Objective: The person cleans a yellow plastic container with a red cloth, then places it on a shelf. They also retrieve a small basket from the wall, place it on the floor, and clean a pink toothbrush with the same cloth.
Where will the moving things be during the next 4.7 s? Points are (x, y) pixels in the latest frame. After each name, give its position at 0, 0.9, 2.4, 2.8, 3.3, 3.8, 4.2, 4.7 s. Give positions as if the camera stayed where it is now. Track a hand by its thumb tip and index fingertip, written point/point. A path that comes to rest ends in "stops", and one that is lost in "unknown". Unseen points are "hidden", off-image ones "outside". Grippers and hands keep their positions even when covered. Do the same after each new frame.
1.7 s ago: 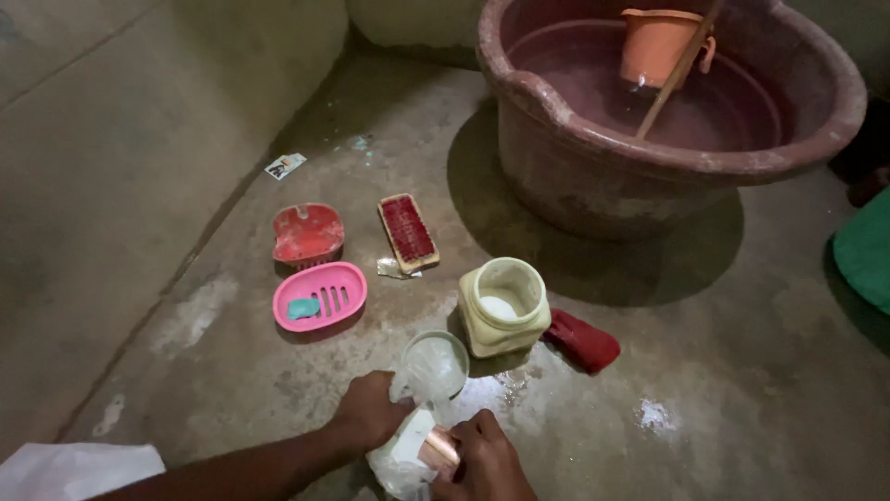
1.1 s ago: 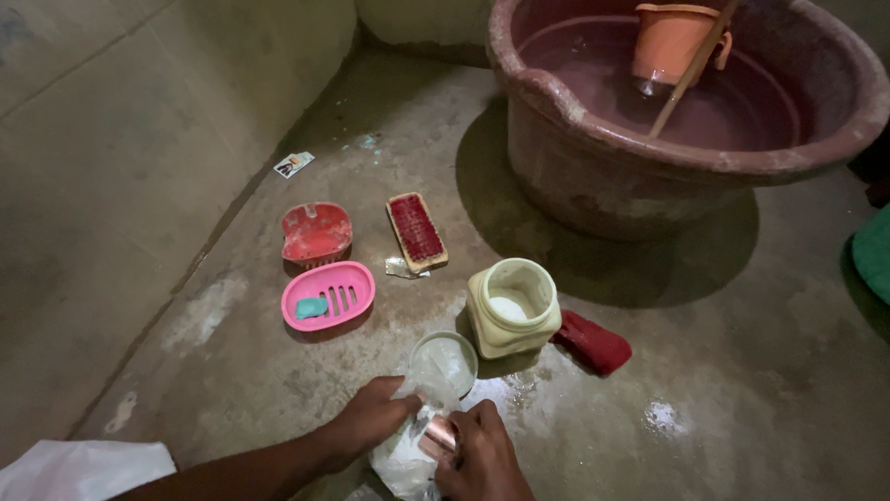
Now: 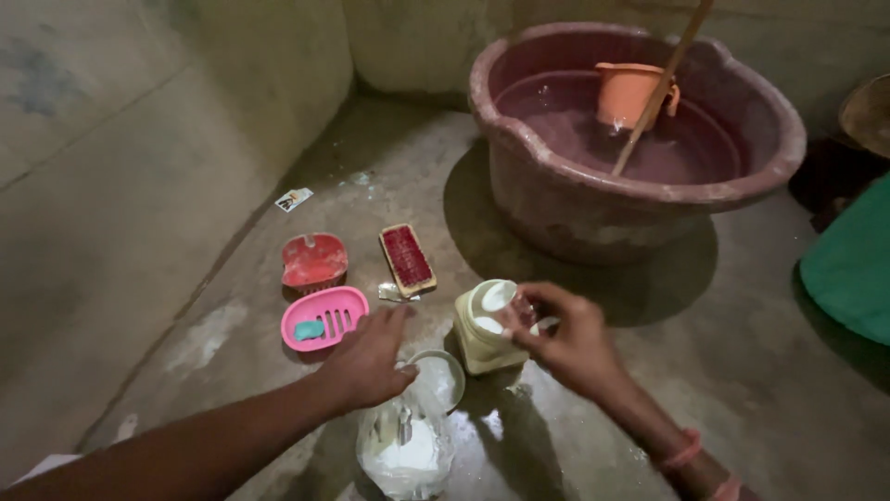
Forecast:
clear plastic bag of white powder: (405, 444) (405, 444) (398, 445) (402, 446) (496, 391) (563, 296) (542, 268) (515, 275)
small steel cup: (506, 303) (517, 288) (555, 406) stops
left hand: (411, 373)/(408, 314) (427, 373)/(446, 318) (398, 391)/(393, 373) (387, 379)/(383, 366) (468, 318)/(477, 324) (540, 234)/(544, 244) (495, 249)/(492, 238) (479, 273)/(471, 258)
right hand: (507, 326)/(514, 298) (519, 300)/(526, 260) (501, 456)/(512, 419) (451, 460)/(457, 465) (570, 384)/(513, 365) (598, 294)/(544, 288) (568, 254)/(541, 252) (539, 253)/(521, 254)

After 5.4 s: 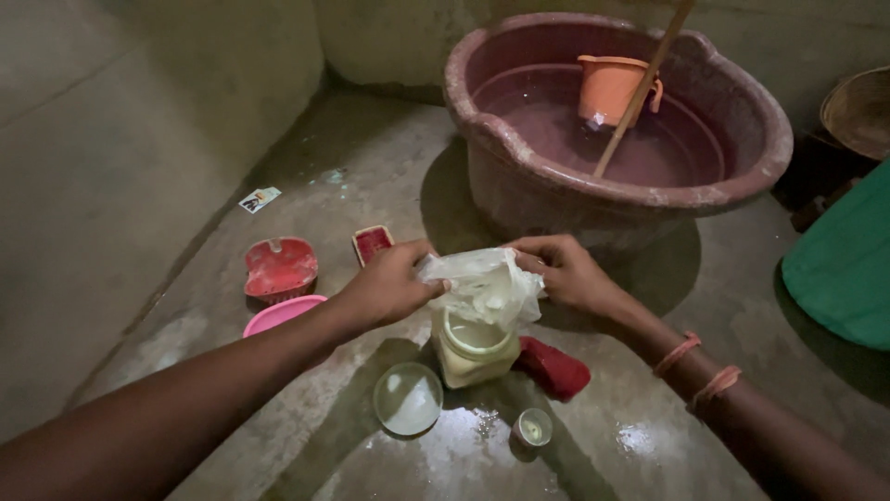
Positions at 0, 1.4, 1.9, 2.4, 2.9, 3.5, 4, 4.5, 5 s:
clear plastic bag of white powder: (487, 288) (484, 305) (483, 315) (485, 309) (489, 310) (486, 311) (468, 314) (483, 316) (472, 311)
left hand: (447, 285)/(438, 267) (450, 311)/(454, 284) (424, 321)/(450, 304) (459, 287)/(459, 272) (449, 283)/(456, 275) (443, 285)/(451, 278) (451, 288)/(444, 282) (455, 295)/(450, 274) (461, 292)/(465, 281)
right hand: (515, 260)/(501, 257) (531, 299)/(526, 287) (526, 303)/(525, 287) (535, 294)/(529, 277) (541, 289)/(538, 273) (532, 292)/(533, 281) (517, 301)/(517, 294) (517, 302)/(515, 296) (500, 311)/(499, 295)

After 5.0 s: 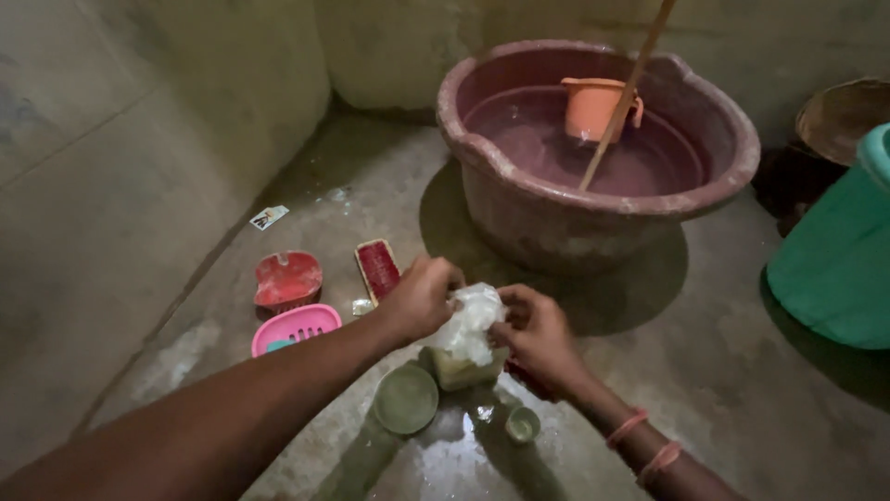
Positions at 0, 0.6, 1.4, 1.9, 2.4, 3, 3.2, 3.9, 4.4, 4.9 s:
clear plastic bag of white powder: (469, 321) (483, 331) (479, 338) (500, 288) (506, 283) (534, 292) (549, 277) (568, 265) (558, 298) (560, 325)
left hand: (458, 303)/(461, 293) (457, 308)/(452, 294) (466, 318)/(456, 300) (480, 249)/(464, 247) (478, 268)/(459, 264) (515, 269)/(504, 277) (523, 297)/(527, 269) (522, 268)/(526, 247) (504, 259)/(519, 270) (522, 296)/(518, 273)
right hand: (495, 320)/(494, 306) (512, 314)/(509, 301) (510, 318)/(516, 315) (537, 303)/(524, 300) (534, 308)/(535, 292) (571, 294)/(555, 294) (585, 281)/(565, 280) (663, 291)/(592, 275) (588, 309)/(584, 295) (603, 321)/(582, 323)

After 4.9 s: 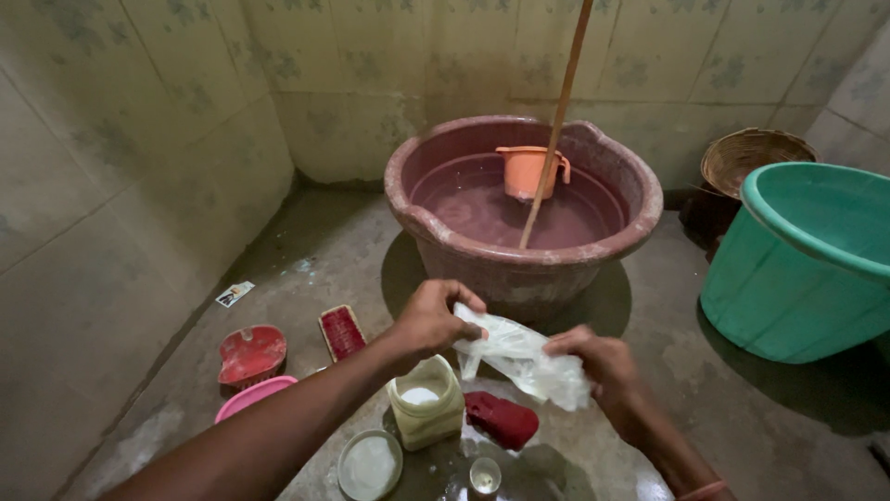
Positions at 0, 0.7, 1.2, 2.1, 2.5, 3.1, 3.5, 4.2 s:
clear plastic bag of white powder: (521, 356) (526, 312) (524, 323) (573, 312) (713, 345) (807, 455) (851, 457) (851, 457)
left hand: (486, 333)/(480, 311) (525, 355)/(550, 288) (494, 358)/(542, 342) (565, 324)/(573, 294) (691, 347)/(684, 326) (737, 473)/(714, 427) (640, 440)/(628, 402) (445, 363)/(443, 330)
right hand: (566, 348)/(548, 352) (552, 318)/(542, 306) (549, 331)/(531, 319) (580, 327)/(574, 310) (719, 361)/(714, 347) (809, 485)/(821, 477) (714, 461)/(735, 425) (478, 355)/(469, 322)

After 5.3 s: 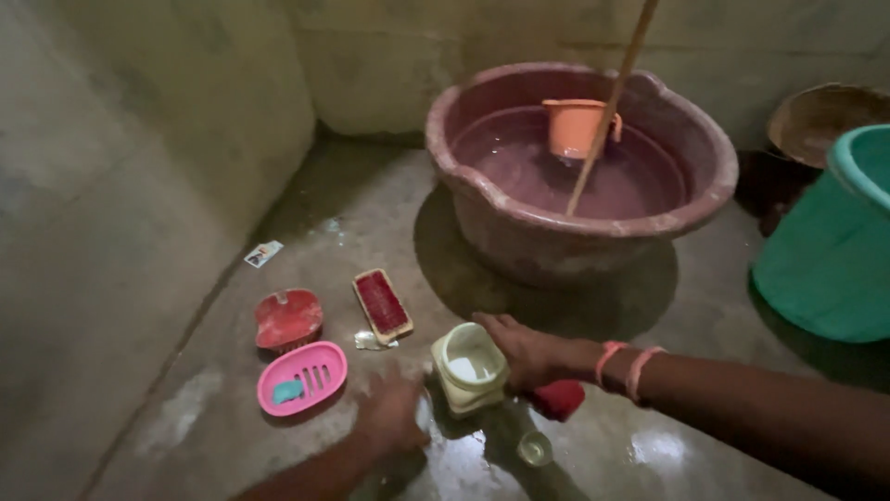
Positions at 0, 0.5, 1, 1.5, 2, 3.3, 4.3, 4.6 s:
yellow plastic container: (470, 369) (475, 363) (480, 354) (475, 319) (476, 244) (466, 228) (431, 241) (434, 246)
round pale container lid: hidden (468, 329) (469, 334) (444, 278) (439, 211) (418, 200) (409, 199) (422, 201)
red cloth: (558, 397) (558, 397) (558, 397) (558, 397) (558, 397) (558, 397) (558, 397) (533, 357)
left hand: (424, 445)/(418, 375) (487, 357)/(457, 310) (479, 386)/(489, 307) (465, 320)/(455, 253) (461, 196)/(457, 180) (445, 184)/(426, 169) (420, 234)/(393, 206) (423, 224)/(395, 213)
right hand: (500, 391)/(473, 310) (526, 382)/(497, 321) (518, 383)/(494, 326) (507, 341)/(491, 295) (514, 267)/(499, 227) (497, 249)/(483, 207) (491, 340)/(492, 313) (516, 407)/(512, 378)

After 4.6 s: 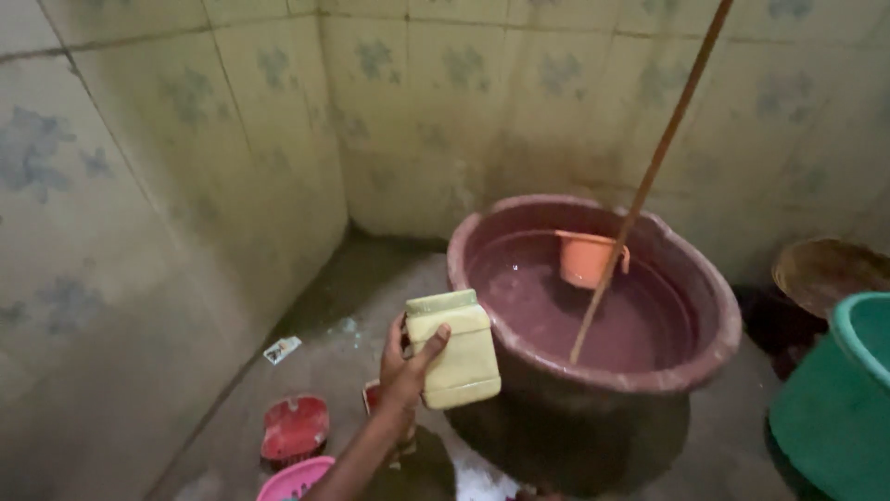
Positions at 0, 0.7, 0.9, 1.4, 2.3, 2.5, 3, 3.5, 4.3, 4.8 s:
yellow plastic container: (453, 352) (415, 345) (400, 361) (408, 355) (427, 369) (428, 376) (427, 376) (431, 375) (428, 378) (440, 379)
round pale container lid: (441, 301) (406, 298) (388, 315) (401, 306) (421, 317) (415, 322) (416, 321) (425, 322) stops
red cloth: (524, 456) (462, 328) (415, 336) (419, 334) (411, 361) (437, 331) (441, 336) (408, 372) (411, 366) (464, 326)
left hand: (444, 329)/(416, 311) (408, 325)/(385, 313) (394, 342)/(374, 326) (384, 336)/(400, 325) (433, 400)/(382, 336) (439, 404)/(379, 338) (436, 408)/(377, 334) (436, 410)/(388, 332) (437, 409)/(385, 337) (443, 412)/(395, 337)
right hand: outside/(515, 475) (471, 346)/(478, 322) (420, 362)/(430, 319) (418, 374)/(427, 320) (444, 394)/(433, 355) (460, 364)/(460, 321) (460, 371)/(458, 337) (442, 398)/(438, 361) (452, 392)/(440, 363) (493, 342)/(485, 327)

